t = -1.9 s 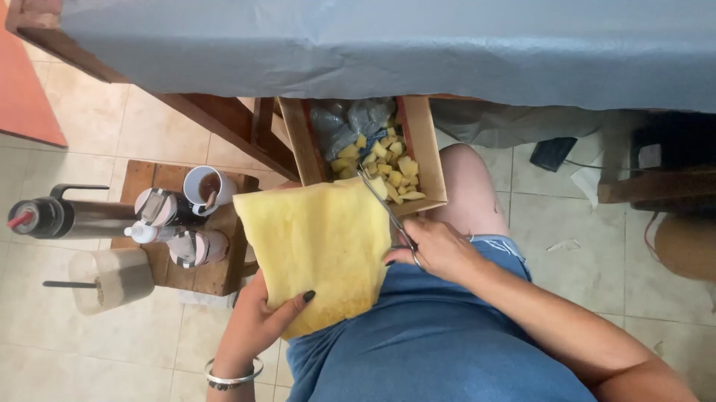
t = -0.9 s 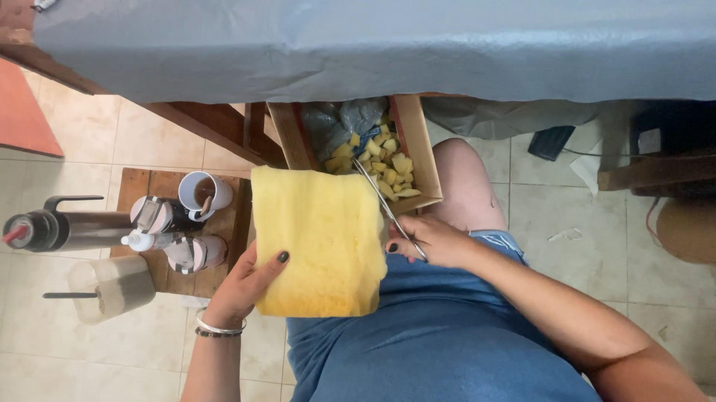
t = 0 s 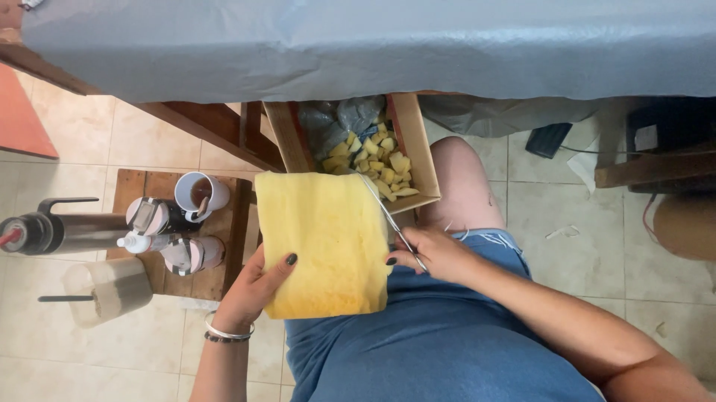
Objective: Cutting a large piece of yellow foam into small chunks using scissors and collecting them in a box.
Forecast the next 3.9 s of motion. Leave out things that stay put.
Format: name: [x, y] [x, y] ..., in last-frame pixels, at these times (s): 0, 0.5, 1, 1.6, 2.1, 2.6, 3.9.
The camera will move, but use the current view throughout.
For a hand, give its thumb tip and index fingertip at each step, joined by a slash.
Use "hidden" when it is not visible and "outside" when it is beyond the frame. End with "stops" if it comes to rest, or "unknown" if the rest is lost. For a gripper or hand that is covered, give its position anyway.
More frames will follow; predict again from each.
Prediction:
metal scissors: [394, 224] [411, 215] [393, 218] [406, 219] [403, 218] [402, 226] [402, 226]
left hand: [293, 260]/[302, 239] [281, 264]/[290, 244] [288, 261]/[295, 243] [289, 264]/[293, 248] [309, 262]/[310, 248] [311, 259]/[310, 247] [305, 247]/[301, 241]
right hand: [387, 259]/[404, 257] [403, 249]/[418, 239] [392, 260]/[418, 238] [406, 269]/[421, 235] [402, 255]/[421, 248] [405, 270]/[412, 250] [402, 263]/[421, 258]

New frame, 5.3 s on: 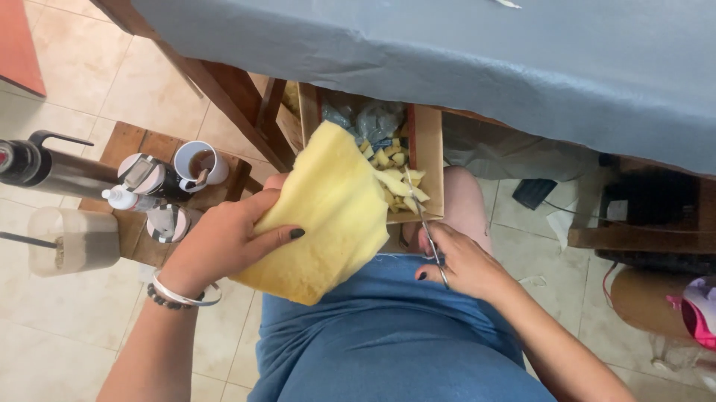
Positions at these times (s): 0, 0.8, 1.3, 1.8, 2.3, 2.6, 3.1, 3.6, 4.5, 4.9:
large yellow foam sheet: [319, 218] [276, 189] [297, 183] [279, 212] [287, 224] [293, 231] [293, 224] [284, 222] [287, 222] [302, 226]
metal scissors: [426, 229] [417, 159] [418, 189] [413, 195] [462, 183] [425, 234] [397, 223] [405, 224] [410, 224] [397, 225]
left hand: [294, 233]/[291, 208] [246, 221]/[224, 197] [319, 233]/[329, 226] unknown
right hand: [410, 276]/[422, 246] [394, 190]/[401, 165] [390, 211]/[391, 209] [384, 231]/[389, 224] [428, 219]/[431, 204] [414, 276]/[419, 257] [389, 253]/[395, 254] [403, 259]/[401, 256] [406, 262]/[405, 255] [382, 259]/[400, 251]

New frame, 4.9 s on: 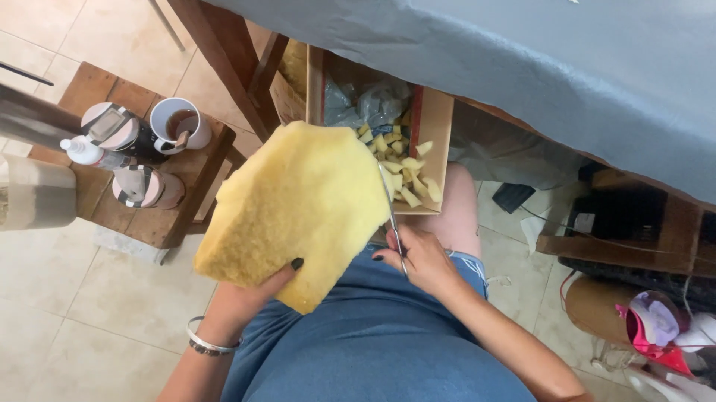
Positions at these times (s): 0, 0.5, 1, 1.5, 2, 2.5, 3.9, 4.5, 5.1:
large yellow foam sheet: [295, 212] [279, 208] [294, 210] [276, 204] [303, 210] [287, 211] [251, 211] [295, 205] [283, 210]
metal scissors: [393, 220] [405, 223] [396, 231] [405, 229] [391, 228] [404, 237] [407, 174] [385, 224] [394, 229]
left hand: [296, 271]/[280, 239] [276, 254]/[273, 229] [290, 260]/[283, 231] [281, 254]/[270, 221] [310, 260]/[296, 233] [281, 256]/[271, 220] [248, 264]/[233, 228] [297, 252]/[284, 215] [275, 256]/[269, 219]
right hand: [375, 254]/[393, 248] [411, 261]/[391, 256] [384, 262]/[388, 261] [402, 274]/[393, 258] [372, 254]/[386, 257] [395, 276]/[404, 258] [392, 206]/[394, 197] [378, 255]/[380, 255] [387, 269]/[392, 255]

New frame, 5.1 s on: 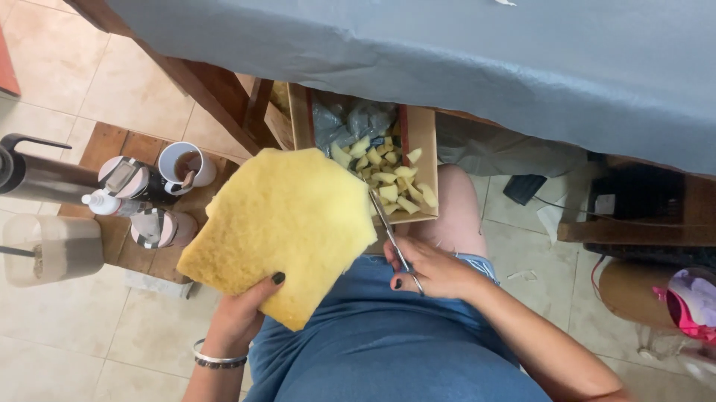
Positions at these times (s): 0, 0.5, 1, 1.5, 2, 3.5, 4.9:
large yellow foam sheet: [282, 232] [293, 241] [299, 241] [292, 242] [302, 248] [294, 230] [298, 228]
metal scissors: [392, 238] [385, 223] [393, 247] [390, 246] [396, 253] [385, 233] [381, 242]
left hand: [278, 277]/[271, 243] [288, 285]/[282, 250] [290, 282]/[288, 252] [282, 283]/[279, 250] [298, 291]/[288, 257] [301, 273]/[287, 242] [307, 272]/[296, 239]
right hand: [387, 279]/[393, 263] [380, 261]/[385, 262] [403, 288]/[379, 268] [377, 278]/[395, 278] [383, 290]/[387, 240] [374, 274]/[388, 272] [379, 274]/[378, 270]

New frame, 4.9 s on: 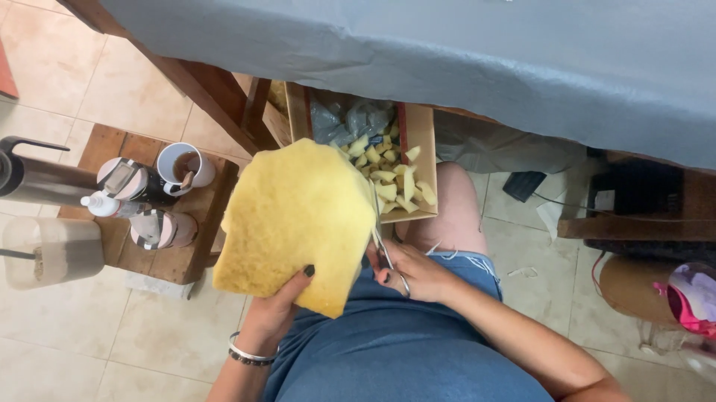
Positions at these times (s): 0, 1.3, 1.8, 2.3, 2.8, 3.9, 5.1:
large yellow foam sheet: [296, 227] [294, 235] [307, 249] [295, 244] [307, 239] [307, 256] [304, 255]
metal scissors: [380, 240] [391, 224] [386, 235] [393, 246] [390, 247] [389, 224] [397, 229]
left hand: [307, 271]/[295, 238] [295, 277]/[287, 245] [308, 288]/[299, 255] [291, 282]/[288, 247] [303, 280]/[300, 248] [293, 291]/[294, 259] [291, 286]/[291, 257]
right hand: [378, 272]/[378, 268] [392, 262]/[395, 258] [373, 266]/[379, 265] [399, 276]/[393, 275] [375, 269]/[377, 275] [393, 266]/[400, 265] [396, 268]/[403, 266]

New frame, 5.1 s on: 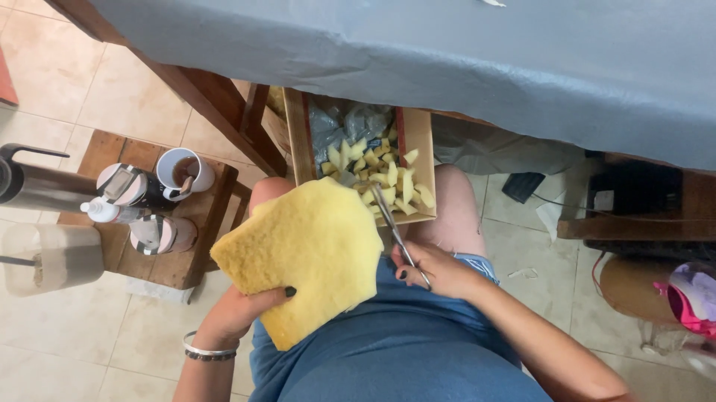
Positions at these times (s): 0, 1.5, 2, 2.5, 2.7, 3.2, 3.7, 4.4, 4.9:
large yellow foam sheet: [302, 259] [315, 230] [327, 258] [327, 246] [330, 247] [329, 245] [329, 244] [327, 245] [313, 244]
metal scissors: [395, 232] [427, 201] [412, 219] [401, 246] [395, 234] [393, 239] [395, 240] [395, 232] [408, 246]
left hand: [290, 291]/[290, 262] [305, 290]/[290, 242] [376, 269]/[334, 204] [356, 220]/[343, 194] [363, 222]/[354, 197] [353, 218]/[345, 193] [355, 217]/[342, 189] [354, 218]/[340, 190] [331, 219]/[312, 191]
right hand: [394, 271]/[401, 269] [382, 251]/[383, 211] [372, 265]/[382, 235] [395, 291]/[405, 255] [384, 266]/[396, 240] [385, 275]/[399, 252] [388, 276]/[401, 263] [394, 272]/[408, 267] [408, 296]/[413, 263]

